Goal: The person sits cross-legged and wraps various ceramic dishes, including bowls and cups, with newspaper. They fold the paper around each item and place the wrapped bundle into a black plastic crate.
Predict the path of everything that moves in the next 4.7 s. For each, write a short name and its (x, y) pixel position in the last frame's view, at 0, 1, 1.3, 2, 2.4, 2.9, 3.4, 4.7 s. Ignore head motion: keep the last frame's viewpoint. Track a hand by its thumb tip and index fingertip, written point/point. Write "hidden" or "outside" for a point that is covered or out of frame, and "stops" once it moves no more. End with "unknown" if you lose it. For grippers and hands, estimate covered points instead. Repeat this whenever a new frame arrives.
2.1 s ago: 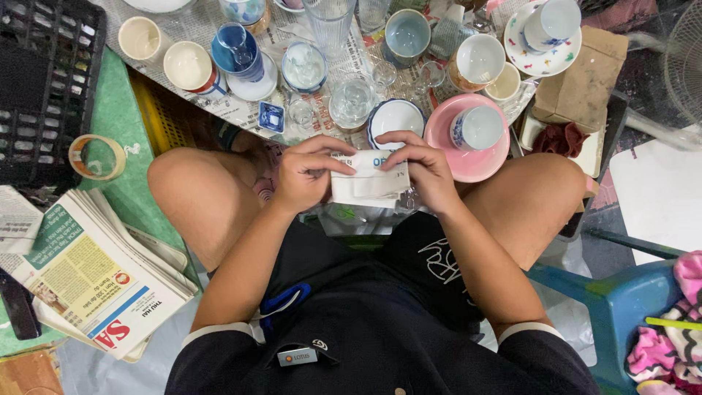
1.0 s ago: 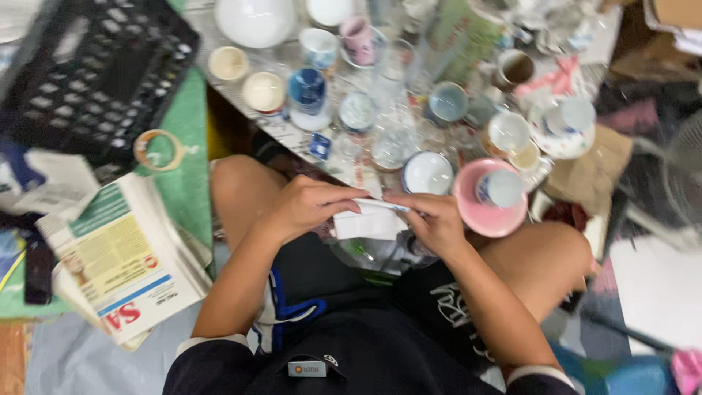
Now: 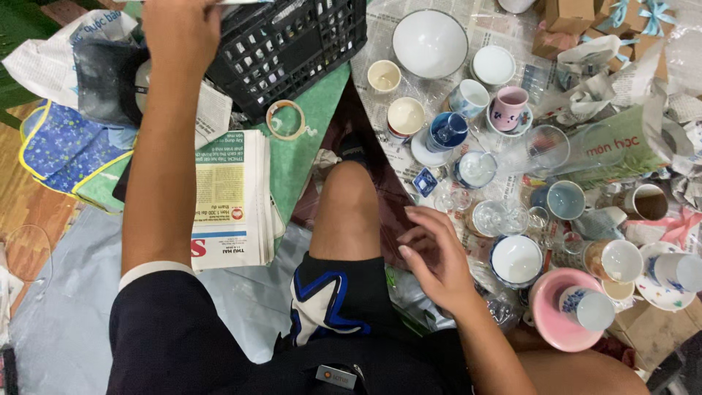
green newspaper sheet with red lettering: (601, 146) (601, 146) (601, 146) (601, 146) (606, 147) (647, 150) (572, 212) (463, 307)
tall clear glass: hidden hidden hidden (664, 152) (660, 153) outside hidden (525, 299)
left hand: (222, 11)/(221, 3) outside/(248, 3) (321, 34)/outside (543, 247)/(571, 233) (540, 258)/(572, 245) (534, 259)/(565, 244) (500, 222)/(534, 222) (512, 275)/(515, 271)
right hand: (406, 252)/(411, 217) (408, 267)/(419, 231) (447, 280)/(464, 246) (633, 175)/outside (629, 161)/(679, 132) (677, 167)/outside (619, 277)/(662, 271) (574, 307)/(558, 306)

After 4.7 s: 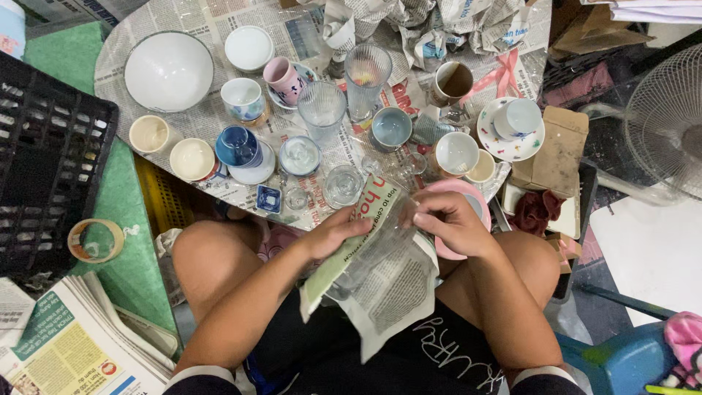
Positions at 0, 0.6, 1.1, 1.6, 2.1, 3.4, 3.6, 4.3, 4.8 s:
green newspaper sheet with red lettering: (373, 267) (364, 231) (366, 246) (368, 244) (366, 238) (369, 214) (370, 206) (384, 236) (368, 237)
tall clear glass: (378, 244) (465, 143) (436, 37) (413, 55) (416, 66) (399, 98) stops
left hand: (369, 223)/(382, 211) (359, 205)/(362, 197) (371, 211)/(371, 204) (371, 208)/(372, 201) (366, 203)/(366, 197) (320, 203)/(321, 174) (326, 204)/(326, 187) (301, 207)/(312, 209) (314, 214)/(315, 189)
right hand: (415, 222)/(410, 227) (549, 121)/(529, 126) (436, 41)/(442, 43) (406, 56)/(416, 57) (406, 75)/(416, 69) (415, 208)/(419, 187) (417, 203)/(419, 191) (434, 206)/(414, 203) (403, 226)/(415, 204)

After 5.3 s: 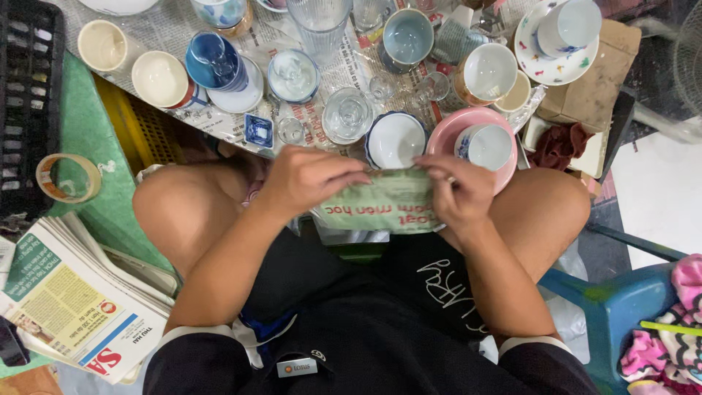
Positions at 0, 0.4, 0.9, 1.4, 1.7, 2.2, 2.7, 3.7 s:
green newspaper sheet with red lettering: (384, 203) (386, 190) (373, 232) (399, 199) (378, 211) (390, 143) (390, 174) (379, 191)
left hand: (367, 180)/(362, 172) (337, 161)/(325, 154) (385, 192)/(380, 180) (365, 174)/(363, 162) (376, 193)/(367, 179) (359, 140)/(354, 133) (328, 151)/(350, 154) (367, 166)/(365, 158)
right hand: (434, 164)/(423, 160) (459, 146)/(452, 142) (412, 173)/(405, 170) (460, 147)/(452, 142) (415, 182)/(420, 160) (413, 154)/(422, 133) (433, 150)/(426, 152) (413, 156)/(404, 149)

